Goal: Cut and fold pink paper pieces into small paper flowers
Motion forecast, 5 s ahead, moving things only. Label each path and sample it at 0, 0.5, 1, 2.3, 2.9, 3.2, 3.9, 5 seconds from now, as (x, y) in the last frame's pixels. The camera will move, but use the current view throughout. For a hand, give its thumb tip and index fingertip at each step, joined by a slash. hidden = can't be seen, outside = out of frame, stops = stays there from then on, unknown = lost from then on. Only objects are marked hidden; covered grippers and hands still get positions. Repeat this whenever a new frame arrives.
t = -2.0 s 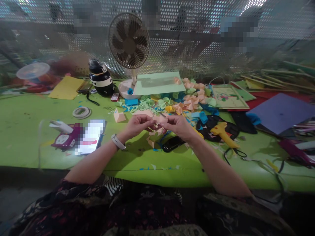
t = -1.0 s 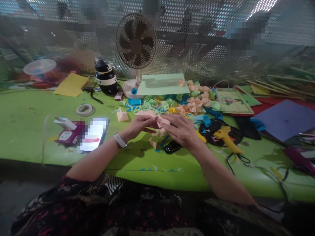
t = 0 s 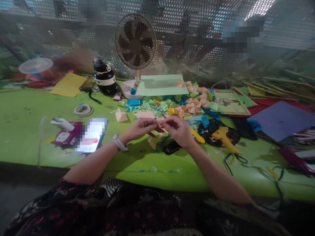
small folded pink paper: (160, 123) (160, 123) (161, 125) (159, 122) (157, 122) (157, 121) (155, 117) (155, 118)
left hand: (160, 126)/(161, 128) (161, 127)/(161, 129) (162, 130)/(160, 133) (158, 119)/(155, 122) (157, 119)/(153, 122) (156, 118)/(152, 122) (155, 115)/(152, 118) (156, 116)/(151, 119)
right hand: (160, 124)/(162, 125) (160, 124)/(164, 123) (161, 123)/(166, 128) (174, 121)/(177, 123) (176, 130)/(179, 129) (179, 129)/(181, 128) (166, 130)/(171, 129) (164, 130)/(170, 130)

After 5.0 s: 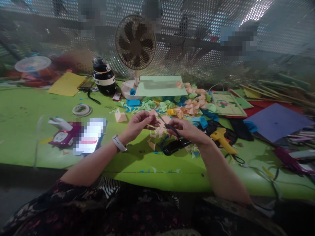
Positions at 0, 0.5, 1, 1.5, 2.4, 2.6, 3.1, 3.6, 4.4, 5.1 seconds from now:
small folded pink paper: (155, 119) (155, 118) (155, 118) (155, 118) (154, 118) (154, 118) (153, 118) (153, 117) (154, 117) (161, 123)
black-handled scissors: (167, 125) (167, 125) (167, 125) (167, 125) (168, 125) (168, 125) (168, 125) (168, 125) (173, 120) hidden
left hand: (155, 116)/(151, 119) (154, 116)/(151, 119) (155, 115)/(151, 119) (155, 116)/(151, 120) (154, 116)/(150, 119) (154, 116)/(150, 119) (153, 115)/(150, 118) (152, 115)/(150, 118) (154, 117)/(152, 117) (160, 125)/(158, 124)
right hand: (164, 131)/(169, 130) (163, 130)/(170, 130) (164, 129)/(170, 130) (165, 131)/(171, 131) (165, 129)/(171, 130) (165, 130)/(171, 130) (166, 129)/(172, 130) (166, 129)/(173, 130) (174, 123)/(178, 125) (164, 124)/(164, 121)

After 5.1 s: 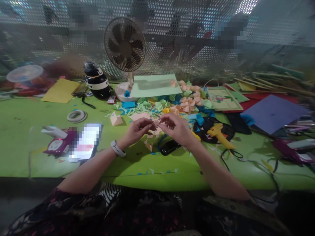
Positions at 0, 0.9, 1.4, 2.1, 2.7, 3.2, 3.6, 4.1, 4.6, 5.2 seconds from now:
left hand: (154, 126)/(154, 125) (154, 125)/(153, 122) (154, 126)/(151, 122) (154, 127)/(150, 124) (155, 128)/(151, 126) (154, 128)/(150, 124) (152, 124)/(150, 119) (149, 121)/(150, 117) (151, 139)/(150, 134) (147, 134)/(147, 133)
right hand: (158, 125)/(159, 121) (156, 125)/(157, 125) (156, 126)/(157, 122) (156, 125)/(158, 122) (155, 126)/(158, 123) (157, 125)/(156, 125) (157, 129)/(152, 128) (157, 127)/(155, 130) (156, 132)/(153, 133) (157, 130)/(154, 131)

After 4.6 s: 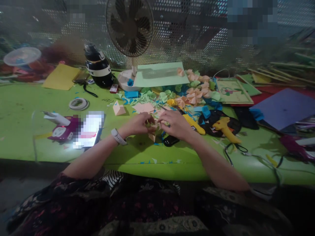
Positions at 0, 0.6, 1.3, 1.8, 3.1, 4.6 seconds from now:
small folded pink paper: (156, 119) (156, 118) (160, 114) (160, 115) (165, 112) (159, 115)
left hand: (155, 130)/(153, 125) (150, 124)/(151, 124) (161, 121)/(159, 113) (160, 120)/(159, 110) (146, 124)/(150, 124) (156, 118)/(157, 114)
right hand: (161, 123)/(157, 124) (162, 121)/(158, 122) (160, 114)/(163, 118) (161, 113)/(163, 118) (166, 109)/(170, 110) (159, 117)/(163, 118)

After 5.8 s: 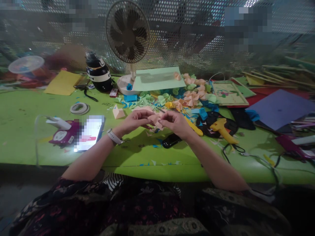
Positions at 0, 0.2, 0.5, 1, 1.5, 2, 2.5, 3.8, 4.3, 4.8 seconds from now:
thin blue pen: (159, 129) (159, 129) (159, 129) (159, 129) (159, 129) (159, 129) (159, 129) (159, 129) (159, 128) (161, 118)
left hand: (153, 122)/(156, 117) (154, 122)/(155, 117) (155, 121)/(155, 118) (155, 118)/(154, 112) (155, 123)/(153, 122) (155, 123)/(153, 121) (155, 122)/(153, 123) (148, 115)/(145, 115) (146, 111)/(142, 112) (145, 111)/(142, 112)
right hand: (158, 121)/(162, 122) (157, 122)/(162, 122) (157, 121)/(162, 122) (158, 117)/(164, 113) (158, 122)/(160, 116) (159, 122)/(159, 115) (159, 122)/(158, 115) (164, 120)/(165, 116) (163, 128)/(159, 127) (166, 119)/(163, 119)

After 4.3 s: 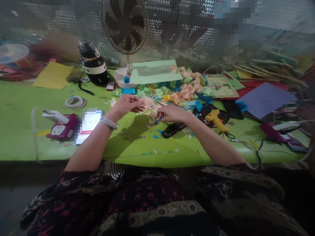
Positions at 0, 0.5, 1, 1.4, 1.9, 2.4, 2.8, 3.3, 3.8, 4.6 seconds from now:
thin blue pen: (159, 119) (160, 110) (161, 110) (161, 110) (161, 110) (161, 110) (161, 110) hidden hidden hidden
left hand: (146, 103)/(142, 104) (146, 103)/(142, 104) (151, 118)/(148, 117) (150, 121)/(149, 122) (150, 120)/(145, 122) (158, 108)/(156, 117) (160, 115)/(157, 119) (159, 114)/(157, 117) stops
right hand: (162, 120)/(158, 119) (164, 111)/(162, 111) (167, 120)/(169, 119) (168, 118)/(168, 118) (168, 117)/(168, 117) (164, 116)/(163, 117) (164, 116)/(163, 116) (164, 115)/(163, 113) (163, 113)/(162, 112) (163, 115)/(161, 115)

